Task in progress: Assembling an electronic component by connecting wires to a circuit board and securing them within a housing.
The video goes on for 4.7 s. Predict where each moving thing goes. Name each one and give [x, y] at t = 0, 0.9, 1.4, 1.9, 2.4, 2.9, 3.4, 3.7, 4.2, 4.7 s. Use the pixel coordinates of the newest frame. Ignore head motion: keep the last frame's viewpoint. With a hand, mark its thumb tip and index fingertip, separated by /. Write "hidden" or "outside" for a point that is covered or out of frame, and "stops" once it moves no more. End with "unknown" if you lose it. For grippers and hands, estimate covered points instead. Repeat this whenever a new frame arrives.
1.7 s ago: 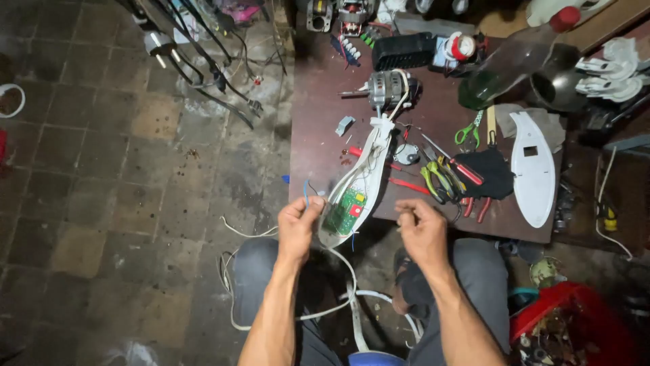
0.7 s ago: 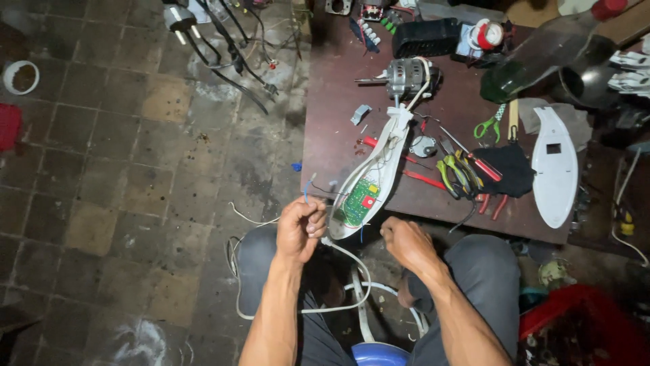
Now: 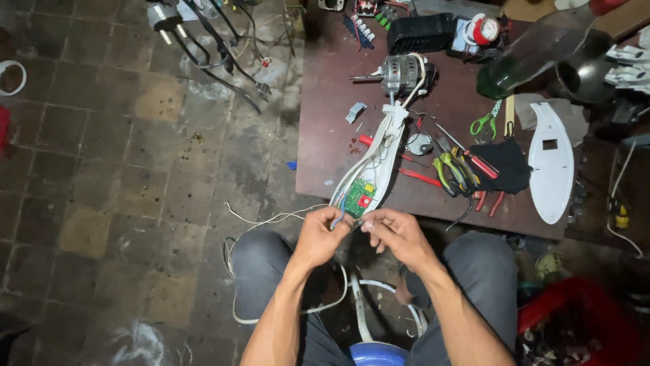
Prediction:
left hand: [349, 223]/[354, 220] [345, 201]/[339, 192] [341, 199]/[333, 187] [338, 199]/[336, 190] [338, 200]/[336, 191] [338, 202]/[340, 192] [338, 205]/[340, 193] stops
right hand: [368, 224]/[364, 221] [380, 184]/[375, 181] [377, 184]/[374, 182] [380, 189]/[381, 186] [378, 186]/[376, 185] [375, 186]/[382, 188] [375, 186]/[383, 188] [376, 183]/[383, 187] [375, 186]/[382, 189] [381, 184]/[386, 188]

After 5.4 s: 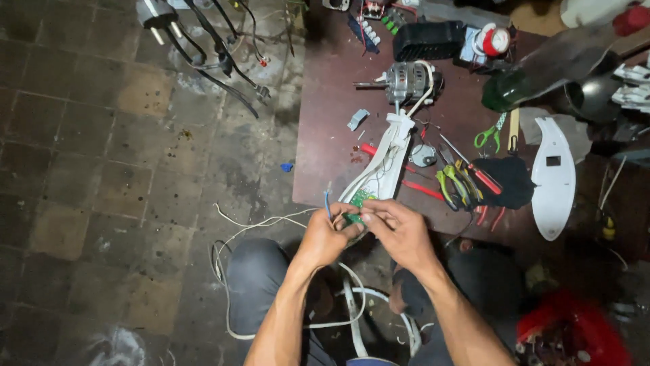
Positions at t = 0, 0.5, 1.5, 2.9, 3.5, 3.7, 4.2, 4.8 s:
white power cord: [325, 325] [328, 315] [256, 325] stops
green circuit board: [356, 207] [363, 203] [367, 200] [367, 202] [368, 201] hidden hidden hidden
left hand: [361, 230]/[357, 214] [363, 212]/[363, 208] [368, 199]/[369, 203] [369, 198]/[367, 202] [371, 197]/[364, 199] [373, 197]/[366, 198] stops
right hand: [367, 217]/[363, 203] [381, 201]/[378, 199] [393, 200]/[394, 190] [379, 201]/[383, 195] [381, 203]/[384, 198] [383, 204]/[387, 202] [385, 204]/[392, 200] [379, 205]/[381, 196]

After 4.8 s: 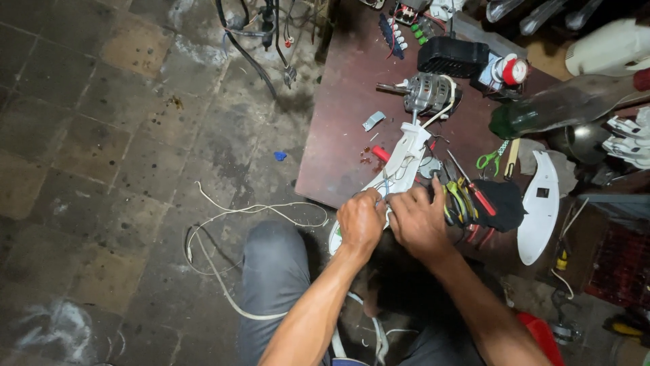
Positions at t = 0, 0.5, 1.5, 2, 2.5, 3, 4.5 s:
right hand: [387, 209]/[391, 201] [387, 204]/[389, 202] [387, 221]/[392, 211] [381, 231]/[416, 207] [385, 223]/[412, 212] [390, 211]/[392, 206] [390, 213]/[394, 193]

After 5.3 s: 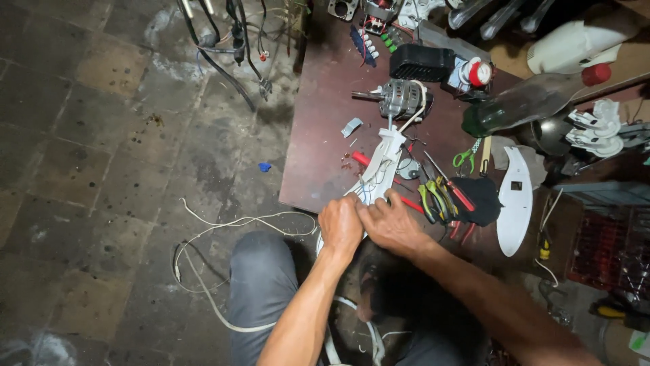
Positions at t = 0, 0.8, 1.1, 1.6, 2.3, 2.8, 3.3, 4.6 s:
green-handled long-nose pliers: [430, 194] [430, 194] [430, 194] [424, 194] [422, 197] [413, 240] [404, 248] [400, 237]
left hand: [361, 206]/[360, 212] [362, 208]/[357, 213] [363, 206]/[358, 213] [365, 207]/[360, 214] [364, 207]/[359, 213] [360, 207]/[357, 217] [350, 215]/[357, 227] [345, 223]/[353, 224]
right hand: [367, 216]/[364, 211] [372, 213]/[374, 196] [445, 203]/[450, 194] [421, 201]/[437, 186] [408, 218]/[432, 205] [423, 259]/[416, 229] [400, 262]/[401, 255] [404, 256]/[408, 244]

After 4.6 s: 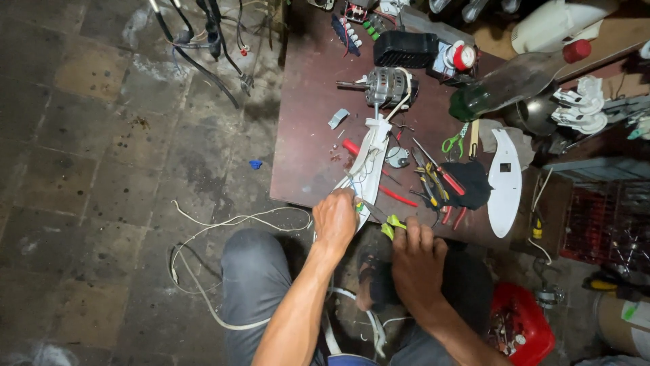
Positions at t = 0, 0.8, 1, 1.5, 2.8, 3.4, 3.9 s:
left hand: [337, 215]/[345, 216] [343, 210]/[346, 213] [344, 207]/[346, 215] [340, 210]/[346, 216] [355, 203]/[353, 210] [356, 205]/[353, 210] [340, 210]/[348, 215]
right hand: [397, 244]/[400, 232] [396, 242]/[401, 230] [401, 239]/[404, 233] [405, 234]/[404, 231] [387, 227]/[386, 250] [414, 237]/[414, 223] [407, 235]/[410, 220]

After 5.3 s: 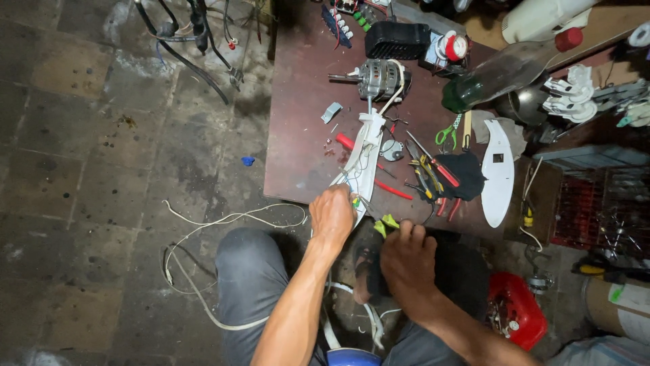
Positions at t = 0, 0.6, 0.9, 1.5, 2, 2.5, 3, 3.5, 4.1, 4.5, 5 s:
green-handled long-nose pliers: [385, 226] [382, 228] [381, 230] [372, 235] [368, 232] [385, 217] [393, 218] [389, 212] [387, 207] stops
left hand: [334, 210]/[342, 210] [334, 209]/[343, 210] [334, 207]/[343, 210] [336, 207]/[342, 210] [336, 205]/[343, 210] [352, 199]/[349, 204] stops
right hand: [392, 240]/[397, 246] [371, 248]/[387, 250] [373, 241]/[385, 257] [360, 249]/[364, 249] [358, 239]/[361, 265] [377, 222]/[380, 239] [405, 240]/[408, 237] [400, 227]/[404, 225] [398, 217]/[402, 220] [397, 215]/[403, 217] [393, 219]/[398, 218]

